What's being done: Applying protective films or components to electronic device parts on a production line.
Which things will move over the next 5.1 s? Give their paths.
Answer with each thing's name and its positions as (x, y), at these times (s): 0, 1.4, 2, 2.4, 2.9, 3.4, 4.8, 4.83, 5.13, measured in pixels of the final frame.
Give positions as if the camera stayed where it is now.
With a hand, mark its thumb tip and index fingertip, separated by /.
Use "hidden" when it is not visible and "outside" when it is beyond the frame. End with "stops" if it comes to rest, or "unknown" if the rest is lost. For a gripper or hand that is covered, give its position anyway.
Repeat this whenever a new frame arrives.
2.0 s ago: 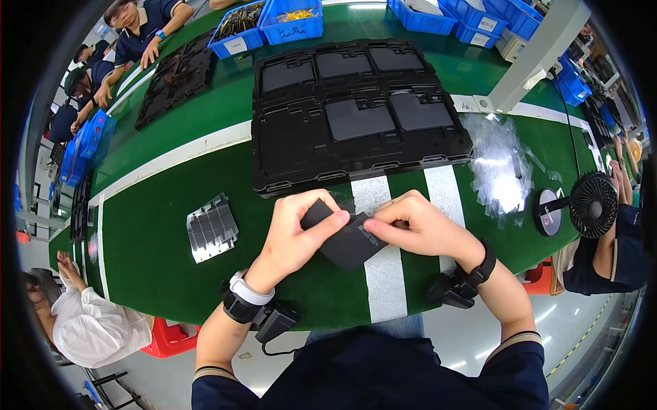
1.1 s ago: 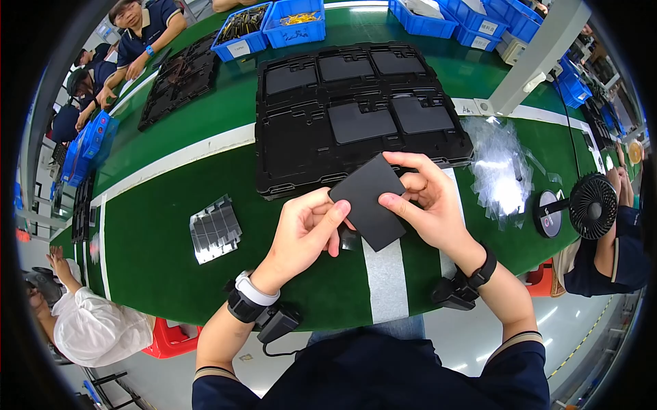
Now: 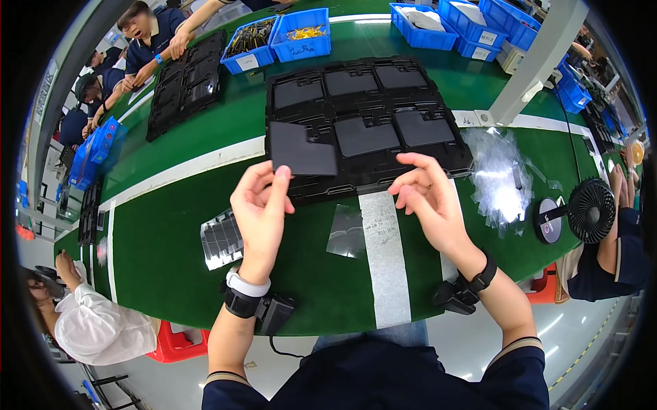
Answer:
black L-shaped battery: (400, 76) (400, 76) (400, 76) (400, 76) (398, 78) (382, 114) (372, 218) stops
clear film with black adhesive strips: (347, 232) (356, 224) (362, 237) (366, 257) (368, 260) (368, 264) stops
clear backing strip: hidden (367, 218) (441, 194) (490, 160) hidden hidden hidden hidden hidden
left hand: (289, 170)/(284, 165) (354, 238)/(349, 221) (363, 244)/(353, 230) (363, 248)/(361, 232) (365, 259)/(364, 243) (367, 262)/(363, 249) (351, 220)/(350, 211) stops
right hand: (403, 190)/(401, 156) (375, 229)/(371, 194) (422, 184)/(423, 174) (489, 159)/(494, 155) (408, 89)/(414, 73) (394, 129)/(400, 115) (376, 217)/(381, 207) stops

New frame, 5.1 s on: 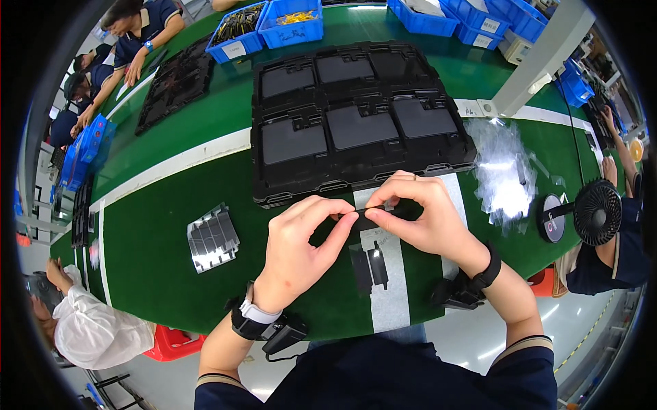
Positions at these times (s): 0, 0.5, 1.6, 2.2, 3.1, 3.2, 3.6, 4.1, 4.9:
black L-shaped battery: (368, 216) (374, 215) (405, 258) (425, 277) (409, 276) (409, 275) (412, 274) (343, 212) (346, 216)
clear film with black adhesive strips: (369, 266) (369, 266) (369, 266) (372, 271) (376, 278) (375, 278) (373, 269) (354, 192) (358, 181)
left hand: (348, 216)/(346, 208) (362, 222)/(362, 224) (378, 255)/(389, 254) (371, 267)/(370, 245) (375, 275)/(373, 255) (375, 274)/(374, 255) (382, 277)/(374, 226) (339, 212)/(330, 199) (343, 216)/(332, 201)
right hand: (371, 215)/(375, 206) (380, 214)/(376, 175) (418, 257)/(393, 201) (430, 316)/(413, 271) (413, 321)/(399, 277) (414, 321)/(398, 278) (412, 319)/(397, 272) (372, 209)/(363, 185) (388, 197)/(381, 195)

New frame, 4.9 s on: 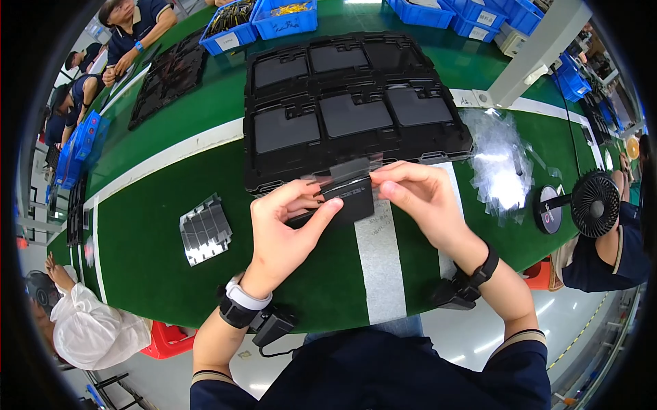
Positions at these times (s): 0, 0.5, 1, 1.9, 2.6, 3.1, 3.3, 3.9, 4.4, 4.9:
black L-shaped battery: (339, 203) (352, 224) (357, 245) (348, 223) (344, 210) (348, 219) (346, 222) (337, 199) (348, 205) (342, 218)
clear film with black adhesive strips: (351, 169) (360, 174) (368, 175) (363, 166) (365, 175) (366, 176) (348, 183) (364, 155) (345, 257) (345, 257)
left hand: (336, 205)/(325, 190) (346, 220)/(338, 198) (333, 209)/(339, 200) (332, 202)/(336, 194) (337, 212)/(333, 204) (332, 212)/(334, 200) (333, 213)/(325, 213) (325, 196)/(323, 190) (328, 198)/(327, 196) (333, 206)/(327, 206)
right hand: (382, 185)/(375, 182) (373, 202)/(372, 200) (378, 231)/(361, 213) (370, 212)/(359, 201) (363, 210)/(361, 203) (363, 214)/(357, 207) (355, 224)/(350, 216) (395, 176)/(394, 180) (375, 211)/(364, 171) (373, 219)/(358, 196)

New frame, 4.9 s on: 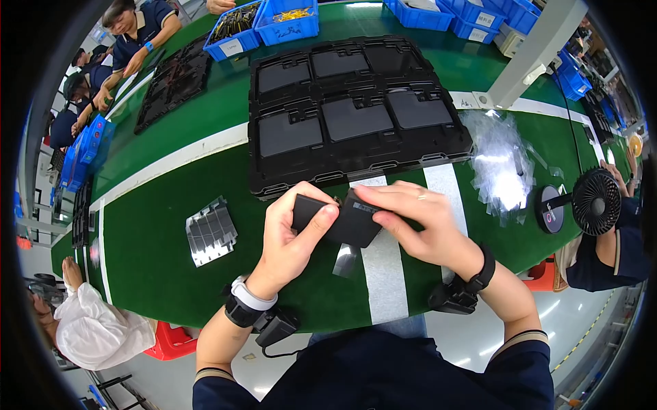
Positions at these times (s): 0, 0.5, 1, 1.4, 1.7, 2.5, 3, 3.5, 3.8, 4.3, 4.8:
black L-shaped battery: (344, 218) (346, 213) (335, 230) (363, 210) (358, 218) (359, 165) (390, 53) (389, 56) (387, 50) stops
clear film with black adhesive strips: (346, 260) (346, 260) (346, 260) (346, 260) (346, 260) (346, 260) (348, 254) (356, 230) (332, 196) (351, 201) (358, 238)
left hand: (336, 208)/(331, 208) (335, 205)/(330, 203) (329, 204)/(325, 212) (319, 191)/(342, 198) (339, 208)/(344, 201) (331, 198)/(336, 188) (350, 244)/(355, 223) (355, 223)/(355, 207) (335, 196)/(334, 185) (341, 201)/(341, 198) (357, 233)/(353, 219)
right hand: (376, 221)/(361, 198) (377, 200)/(371, 201) (381, 239)/(380, 235) (371, 215)/(377, 208) (372, 204)/(373, 213) (397, 167)/(395, 151) (402, 75)/(406, 59) (389, 82)/(397, 74) (369, 126)/(363, 103) (408, 149)/(408, 141) (452, 95)/(452, 84)

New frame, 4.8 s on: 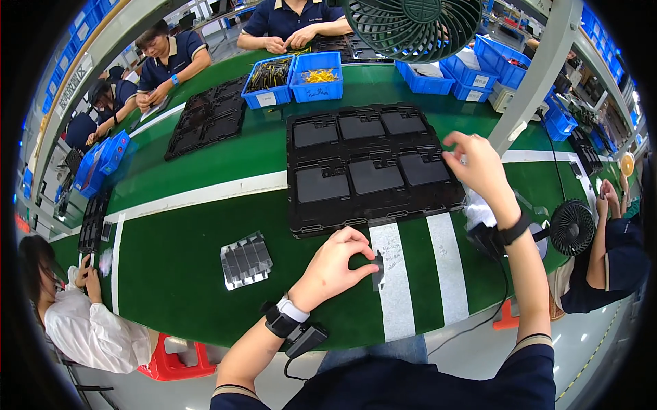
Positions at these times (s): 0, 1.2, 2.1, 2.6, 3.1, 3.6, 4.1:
black L-shaped battery: (360, 127) (360, 125) (377, 243) (377, 246) (386, 240) (406, 268) (419, 292)
clear film with black adhesive strips: (378, 270) (386, 282) stops
left hand: (374, 268)/(371, 256) (382, 281)/(379, 267) (366, 243)/(363, 229) (362, 241)/(361, 236) (374, 245)/(375, 247) (385, 269)/(390, 275) (377, 283)/(379, 268)
right hand: (452, 156)/(452, 147) (371, 137)/(378, 118) (387, 240)/(387, 228) (386, 242)/(390, 236) (391, 243)/(386, 217) (419, 262)/(409, 238) (420, 317)/(413, 290)

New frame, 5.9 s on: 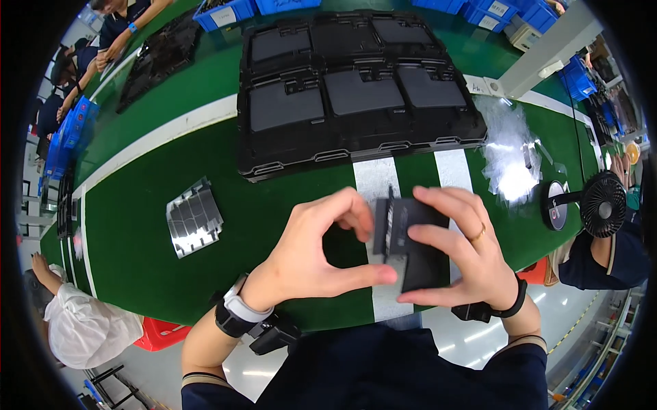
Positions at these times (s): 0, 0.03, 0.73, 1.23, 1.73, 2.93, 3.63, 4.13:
black L-shaped battery: (421, 241) (416, 236) (350, 189) (356, 203) (371, 231) (376, 198) (381, 199) (360, 191)
clear film with black adhesive strips: (385, 225) (378, 218) (359, 175) (369, 189) (374, 197) (389, 181) (398, 167) (394, 169)
left hand: (388, 256)/(369, 216) (389, 253)/(369, 215) (346, 191)/(343, 171) (354, 206)/(349, 187) (364, 225)/(361, 200) (357, 216)/(359, 197) (356, 200)/(357, 194) (343, 188)/(338, 184)
right hand: (409, 293)/(408, 235) (403, 287)/(405, 226) (396, 185)/(389, 169) (401, 193)/(403, 188) (403, 200)/(400, 200) (383, 215)/(386, 199) (387, 212)/(383, 196) (422, 168)/(425, 184)

